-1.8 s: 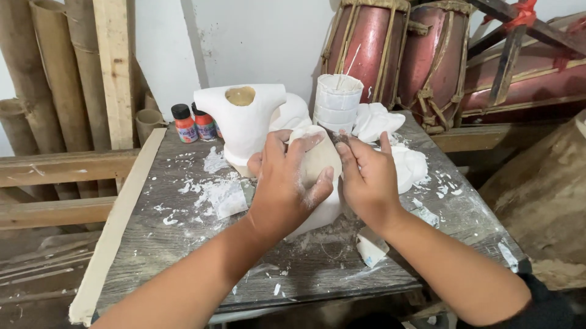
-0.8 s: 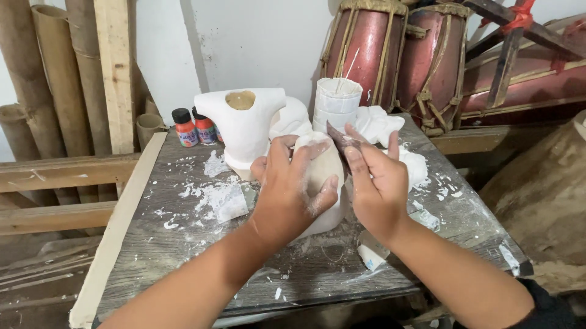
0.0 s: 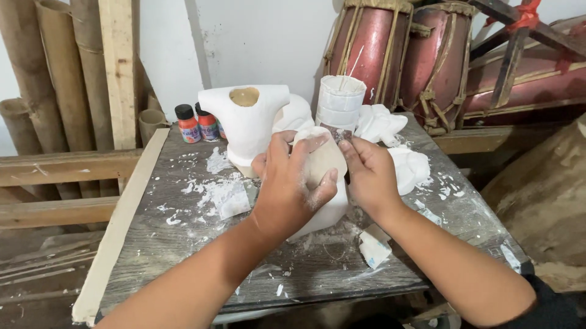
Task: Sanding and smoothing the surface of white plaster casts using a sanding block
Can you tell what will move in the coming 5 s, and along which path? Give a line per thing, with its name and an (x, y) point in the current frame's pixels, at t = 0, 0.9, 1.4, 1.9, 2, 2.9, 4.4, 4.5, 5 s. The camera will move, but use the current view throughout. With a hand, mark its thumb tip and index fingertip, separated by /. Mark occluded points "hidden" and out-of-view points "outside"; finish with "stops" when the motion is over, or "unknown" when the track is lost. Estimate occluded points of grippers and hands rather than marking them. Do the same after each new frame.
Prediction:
brown sandpaper with pale printed backing: (337, 135) (338, 135) (341, 134) (343, 134) (341, 135) (335, 134) (337, 127) (346, 123) (345, 125)
left hand: (333, 177)/(323, 139) (334, 178)/(324, 140) (337, 179)/(325, 140) (338, 182)/(330, 143) (337, 179)/(327, 141) (335, 178)/(323, 139) (335, 182)/(328, 141) (335, 191)/(331, 140) (326, 167)/(321, 135)
right hand: (344, 146)/(339, 165) (348, 145)/(344, 167) (355, 148)/(350, 173) (356, 151)/(353, 178) (352, 151)/(353, 175) (343, 143)/(339, 158) (349, 137)/(339, 152) (360, 127)/(350, 144) (355, 133)/(350, 160)

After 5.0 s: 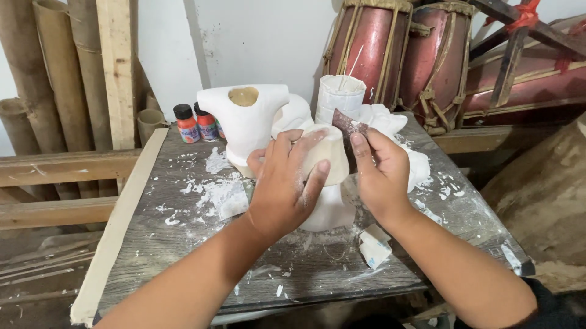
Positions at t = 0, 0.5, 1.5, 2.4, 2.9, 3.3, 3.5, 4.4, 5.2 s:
brown sandpaper with pale printed backing: (346, 125) (342, 135) (350, 134) (347, 132) (345, 134) (349, 130) (348, 132) (352, 128) (342, 141)
left hand: (327, 168)/(322, 135) (341, 179)/(316, 131) (356, 192)/(336, 147) (355, 191)/(333, 145) (352, 187)/(331, 142) (353, 189)/(333, 144) (352, 184)/(331, 142) (355, 190)/(334, 146) (352, 192)/(326, 152)
right hand: (356, 133)/(351, 160) (344, 145)/(336, 131) (359, 145)/(344, 131) (358, 142)/(345, 130) (359, 144)/(345, 130) (359, 145)/(346, 130) (361, 145)/(345, 131) (363, 139)/(356, 158) (362, 155)/(344, 141)

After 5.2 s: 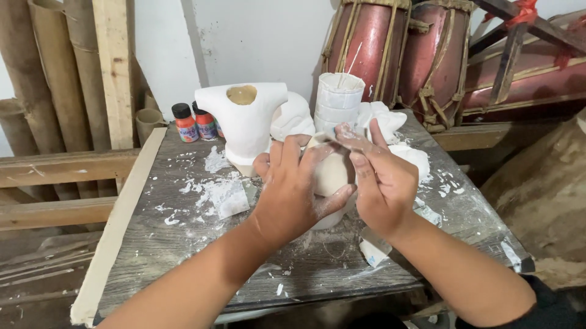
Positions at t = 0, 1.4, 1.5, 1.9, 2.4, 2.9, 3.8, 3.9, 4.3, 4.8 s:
white plaster torso cast with tan base: (330, 181) (330, 181) (328, 180) (334, 179) (329, 179) (320, 149) (353, 109) (346, 122) (326, 118) (350, 113)
brown sandpaper with pale printed backing: (341, 140) (341, 140) (335, 143) (363, 128) (359, 196) (355, 191) stops
left hand: (351, 191)/(326, 151) (351, 191)/(328, 149) (346, 191)/(320, 154) (334, 191)/(337, 135) (337, 184)/(322, 135) (325, 176)/(297, 144) (365, 174)/(343, 145) (375, 179)/(344, 158) (347, 168)/(305, 138) (301, 169)/(282, 120)
right hand: (361, 154)/(343, 140) (357, 157)/(342, 142) (352, 164)/(336, 151) (376, 114)/(374, 136) (348, 165)/(334, 153) (356, 119)/(346, 117) (391, 98)/(384, 84) (378, 109)/(374, 89) (341, 129)/(364, 108) (330, 143)/(335, 122)

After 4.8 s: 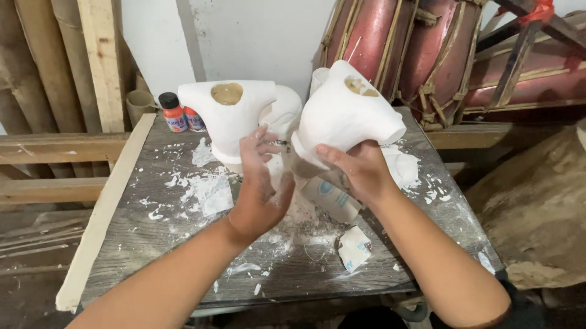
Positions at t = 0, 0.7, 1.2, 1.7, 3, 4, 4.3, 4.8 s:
white plaster torso cast with tan base: (337, 121) (305, 135) (317, 126) (305, 123) stops
white plaster head cast: (401, 166) (401, 166) (401, 166) (401, 166) (382, 168) (349, 189) (337, 208) (313, 221)
left hand: (283, 175)/(265, 125) (304, 180)/(271, 135) (304, 188)/(280, 126) (312, 185)/(284, 132) (319, 196)/(325, 179) (330, 196)/(321, 166) (331, 211)/(324, 188) (327, 199)/(332, 193)
right hand: (315, 150)/(323, 126) (293, 168)/(302, 140) (310, 155)/(326, 120) (285, 160)/(321, 115) (375, 198)/(378, 140) (345, 212)/(336, 151) (350, 154)/(348, 139) (332, 148)/(337, 141)

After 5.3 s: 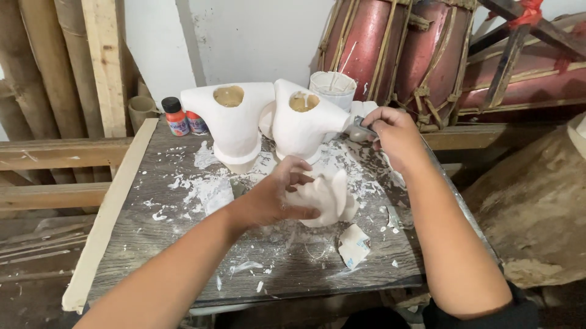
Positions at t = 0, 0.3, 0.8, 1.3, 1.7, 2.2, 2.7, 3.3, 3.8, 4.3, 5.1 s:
white plaster head cast: (322, 199) (315, 207) (316, 199) (303, 191) (305, 179) (314, 184) (314, 181) (313, 174) (315, 185) (311, 189) (312, 190)
small gray sandpaper piece: (361, 133) (360, 132) (376, 118) (379, 120) (395, 101) (364, 126) (388, 142) (343, 185) (366, 158) (336, 173) (341, 168)
left hand: (318, 220)/(309, 171) (321, 206)/(311, 167) (322, 197)/(321, 168) (292, 167)/(299, 140) (322, 185)/(310, 150) (327, 198)/(319, 160) (318, 199)/(303, 145) (318, 192)/(297, 139) (323, 207)/(310, 164) (331, 212)/(312, 178) (331, 212)/(304, 180)
right hand: (375, 124)/(364, 122) (369, 128)/(361, 115) (377, 113)/(383, 100) (374, 117)/(382, 94) (390, 103)/(406, 95) (362, 124)/(368, 118) (369, 142)/(370, 140) (339, 198)/(334, 189) (367, 161)/(356, 148) (330, 162)/(341, 175) (320, 161)/(339, 181)

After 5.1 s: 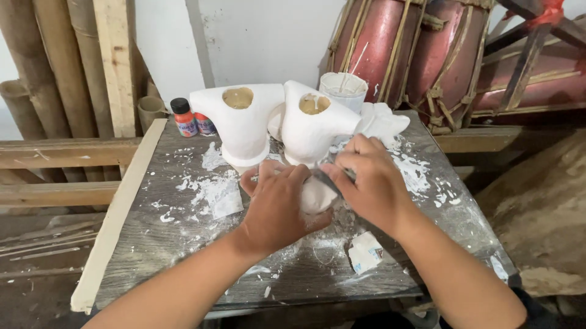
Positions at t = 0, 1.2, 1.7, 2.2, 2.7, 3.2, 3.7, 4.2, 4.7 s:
small gray sandpaper piece: (346, 174) (343, 168) (334, 181) (328, 188) (329, 190) (331, 184) (333, 187) (341, 209) (341, 209)
left hand: (335, 218)/(308, 184) (337, 213)/(307, 184) (337, 206)/(307, 179) (334, 208)/(310, 187) (327, 197)/(308, 187) (336, 203)/(310, 185) (332, 210)/(308, 186) (329, 212)/(307, 185) (337, 215)/(314, 185)
right hand: (324, 165)/(344, 185) (334, 154)/(351, 181) (330, 165)/(344, 187) (327, 173)/(341, 194) (323, 171)/(339, 198) (326, 169)/(342, 195) (333, 168)/(344, 189) (347, 177)/(351, 177) (301, 168)/(326, 134)

